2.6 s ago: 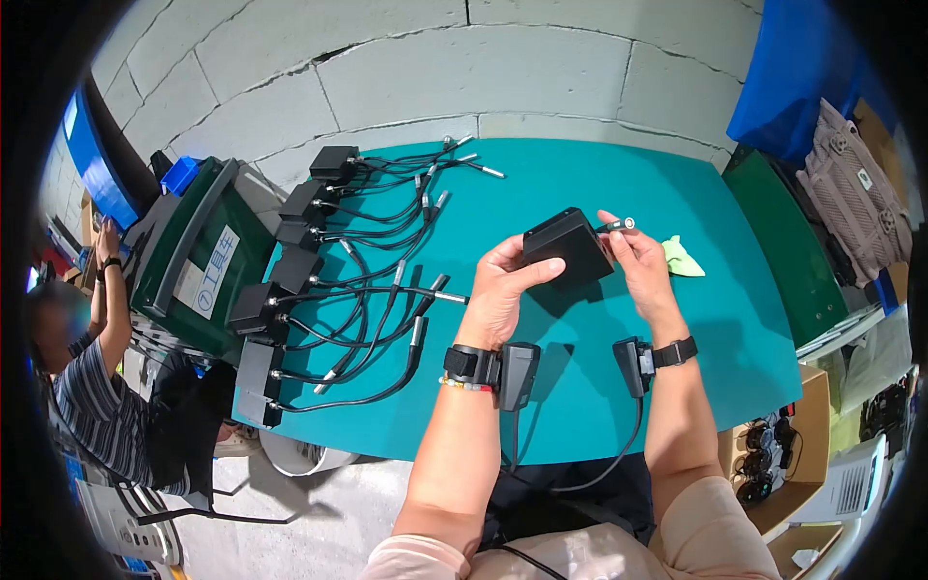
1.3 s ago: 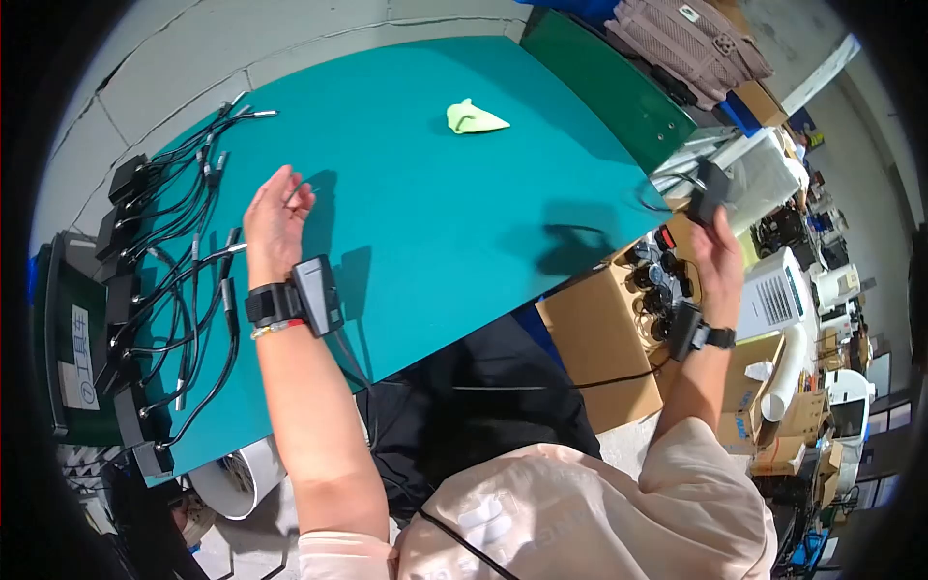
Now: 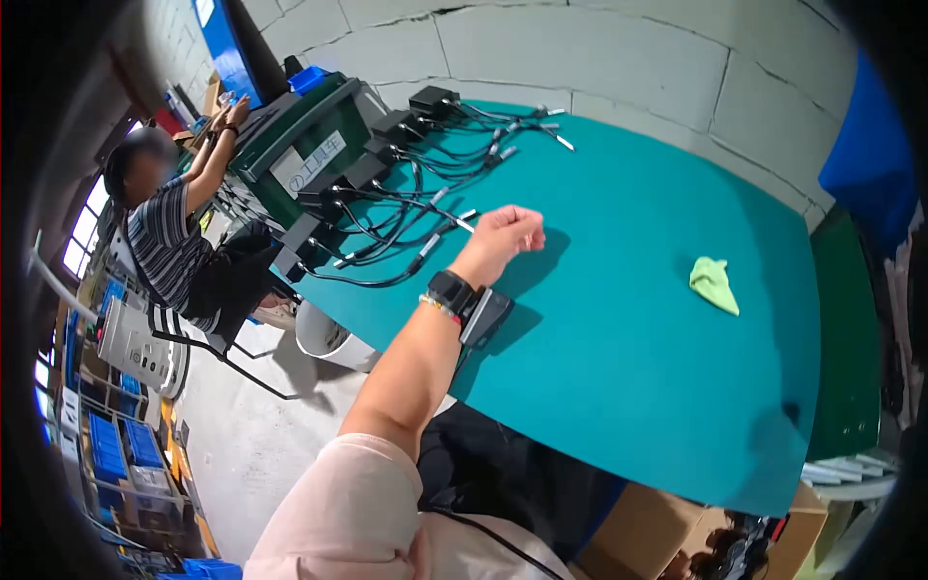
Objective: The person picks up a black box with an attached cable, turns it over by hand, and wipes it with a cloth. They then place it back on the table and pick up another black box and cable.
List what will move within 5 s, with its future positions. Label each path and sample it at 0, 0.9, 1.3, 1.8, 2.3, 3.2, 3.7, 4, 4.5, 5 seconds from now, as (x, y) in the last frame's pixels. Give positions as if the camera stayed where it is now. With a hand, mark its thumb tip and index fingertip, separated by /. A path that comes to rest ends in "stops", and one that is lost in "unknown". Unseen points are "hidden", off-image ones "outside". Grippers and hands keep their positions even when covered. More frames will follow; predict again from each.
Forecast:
black box with cable: (322, 194) (322, 194) (277, 187) (216, 139) (469, 138) (532, 193) (515, 179) (487, 180) (520, 203) (497, 188)
light green cloth: (712, 284) (712, 284) (712, 284) (712, 284) (712, 284) (712, 284) (712, 284) (704, 268) (562, 198) (612, 211)
left hand: (536, 219)/(541, 224) (380, 150)/(369, 152) (333, 195)/(300, 192) (339, 138)/(305, 148) (540, 179)/(499, 160) (557, 234)/(554, 198) (543, 208)/(541, 178) (554, 213)/(518, 191) (564, 235)/(537, 213) (537, 191)/(541, 192)
right hand: (680, 553)/(683, 551) (793, 557)/(807, 534) (611, 337)/(598, 320) (603, 200)/(580, 206) (673, 213)/(613, 227) (709, 227)/(678, 213) (652, 222)/(629, 237) (697, 253)/(711, 246) (584, 229)/(583, 210) (629, 227)/(631, 210)

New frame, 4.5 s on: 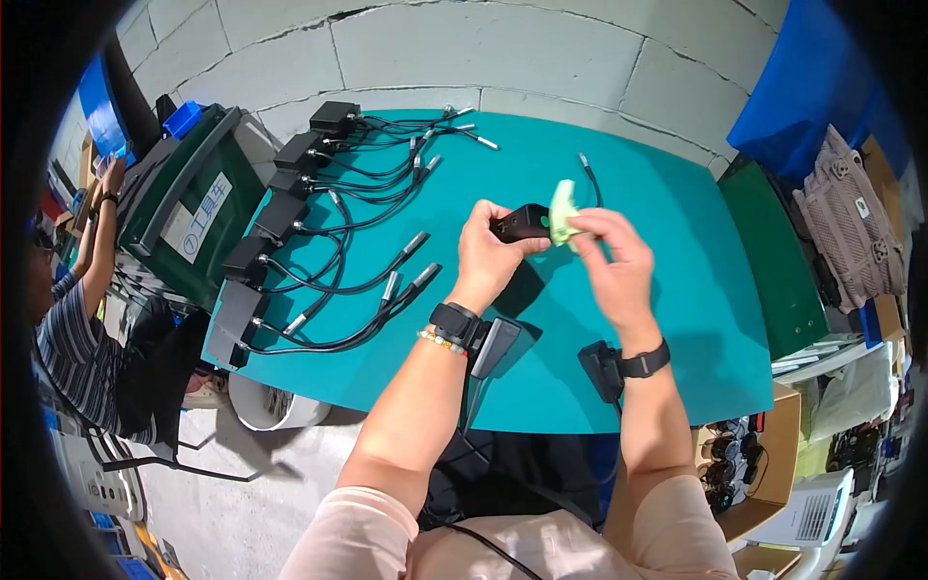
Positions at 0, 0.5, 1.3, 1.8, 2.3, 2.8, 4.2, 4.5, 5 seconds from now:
black box with cable: (522, 225) (513, 215) (521, 220) (525, 220) (514, 210) (558, 238) (499, 215) stops
light green cloth: (563, 213) (589, 213) (518, 257) (580, 224) (617, 233) hidden (667, 265) stops
left hand: (540, 242)/(508, 225) (520, 206)/(511, 203) (503, 205)/(519, 209) (504, 202)/(520, 197) (499, 197)/(515, 195) (551, 266)/(549, 211) (486, 189)/(496, 202) (479, 189)/(505, 203) (455, 180)/(505, 193)
right hand: (580, 237)/(578, 220) (602, 224)/(601, 207) (534, 282)/(522, 269) (602, 224)/(594, 213) (621, 238)/(618, 227) (652, 211)/(637, 217) (622, 216)/(611, 202) (617, 217)/(599, 205) (621, 217)/(597, 210)

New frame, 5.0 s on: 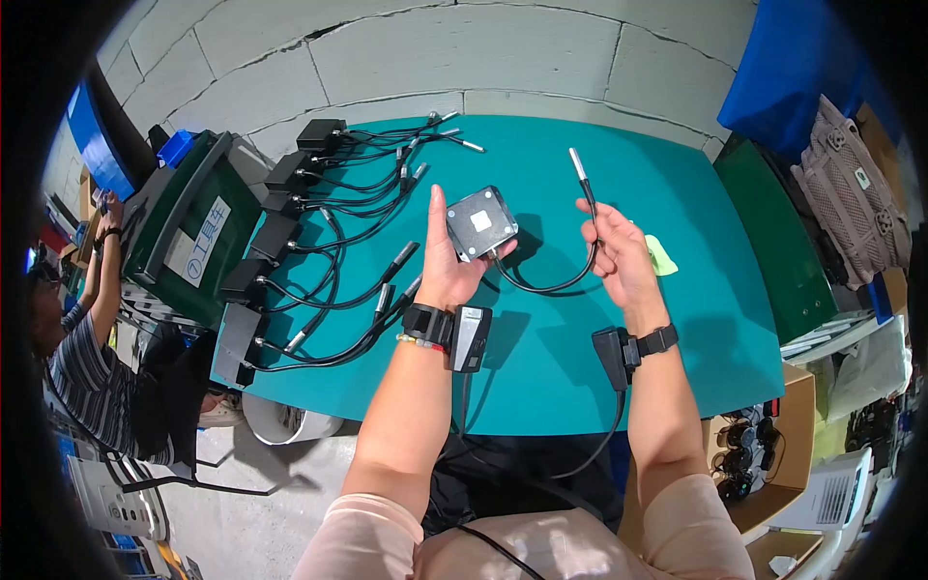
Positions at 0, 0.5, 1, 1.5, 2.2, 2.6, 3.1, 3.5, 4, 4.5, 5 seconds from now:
black box with cable: (480, 223) (507, 227) (480, 227) (479, 227) (483, 227) (487, 229) (471, 224) (472, 227) (479, 226) (491, 209) (518, 247)
left hand: (432, 189)/(486, 196) (492, 233)/(518, 205) (444, 191)/(484, 200) (445, 192)/(483, 202) (449, 194)/(489, 206) (450, 195)/(489, 207) (421, 200)/(478, 205) (422, 202)/(468, 202) (420, 199)/(478, 205) (464, 204)/(486, 210) (536, 239)/(504, 217)
right hand: (605, 210)/(581, 205) (588, 216)/(568, 207) (580, 226)/(565, 208) (587, 234)/(570, 211) (578, 238)/(573, 213) (580, 233)/(577, 215) (630, 206)/(613, 196) (629, 206)/(612, 192) (661, 206)/(658, 192) (673, 208)/(666, 190) (551, 255)/(561, 239)

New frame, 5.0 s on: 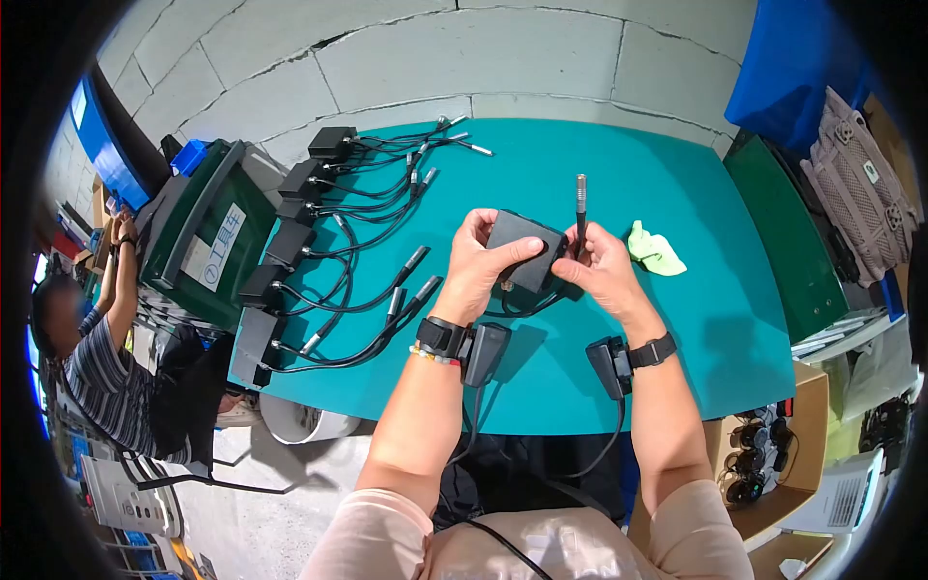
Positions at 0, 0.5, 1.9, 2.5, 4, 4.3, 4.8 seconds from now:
black box with cable: (523, 251) (546, 230) (551, 229) (544, 239) (540, 229) stops
left hand: (540, 243)/(509, 221) (540, 245)/(522, 214) (522, 234)/(517, 211) (520, 230)/(512, 225) (519, 239)/(507, 207) (516, 236)/(510, 209) (507, 228)/(503, 205)
right hand: (555, 258)/(566, 242) (559, 247)/(574, 223) (579, 224)/(572, 246) (575, 223)/(564, 250) (548, 260)/(565, 230) (549, 263)/(561, 226) (547, 263)/(557, 225)

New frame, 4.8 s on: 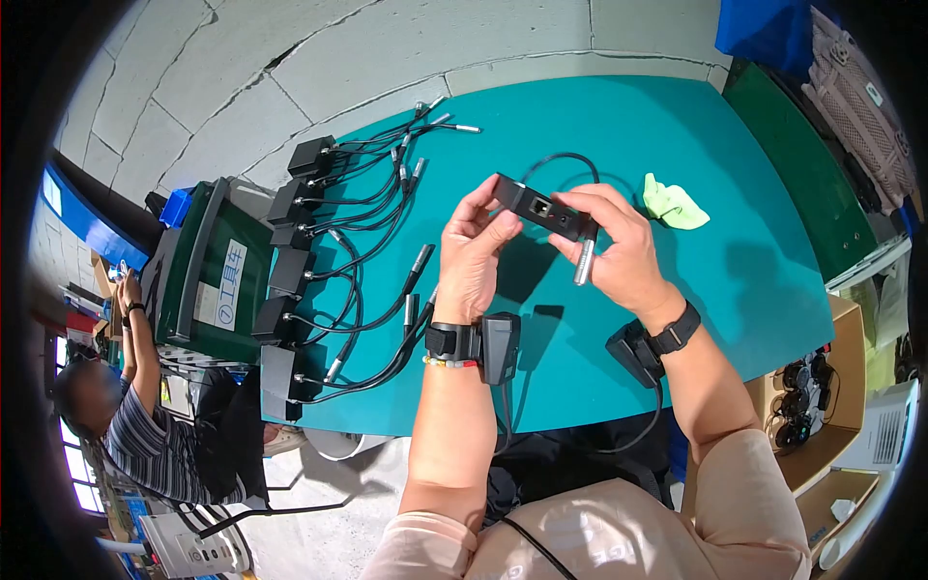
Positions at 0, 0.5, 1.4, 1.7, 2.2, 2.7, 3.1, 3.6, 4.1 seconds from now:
black box with cable: (541, 209) (539, 203) (565, 166) (541, 190) (486, 238) (485, 247) (483, 245) (506, 248) (526, 228)
left hand: (509, 213)/(500, 187) (498, 208)/(497, 176) (524, 208)/(534, 207) (509, 203)/(529, 195) (450, 207)/(473, 197) (441, 197)/(470, 188) (438, 198)/(462, 185) (480, 198)/(498, 204) (503, 220)/(503, 190)
right hand: (560, 244)/(563, 201) (572, 236)/(562, 188) (595, 189)/(577, 179) (557, 228)/(556, 199) (605, 187)/(609, 171) (617, 178)/(619, 161) (622, 177)/(622, 163) (609, 185)/(613, 166) (631, 172)/(624, 159)

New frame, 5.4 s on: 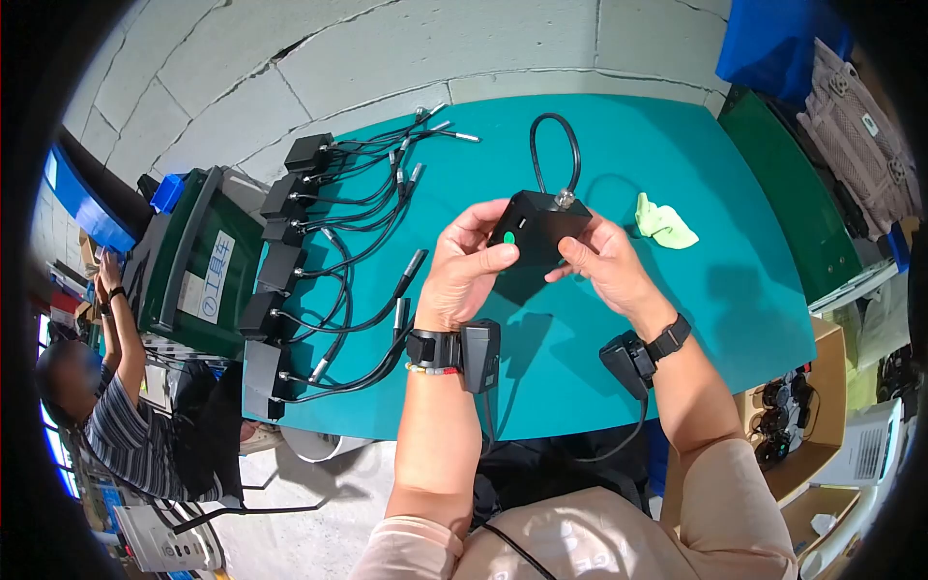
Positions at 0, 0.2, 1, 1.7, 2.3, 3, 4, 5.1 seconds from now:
black box with cable: (541, 232) (541, 231) (485, 203) (537, 210) (543, 228) (846, 308) hidden hidden
left hand: (513, 248)/(503, 202) (516, 253)/(513, 212) (485, 219)/(506, 209) (513, 213)/(527, 220) (539, 230)/(521, 246) (517, 224)/(521, 233) (504, 236)/(511, 235) (323, 179)/(334, 183)
right hand: (562, 239)/(549, 213) (560, 241)/(546, 217) (560, 244)/(552, 212) (553, 252)/(558, 202) (567, 223)/(547, 239) (846, 329)/(842, 318) (738, 414)/(727, 415) (824, 367)/(817, 369)

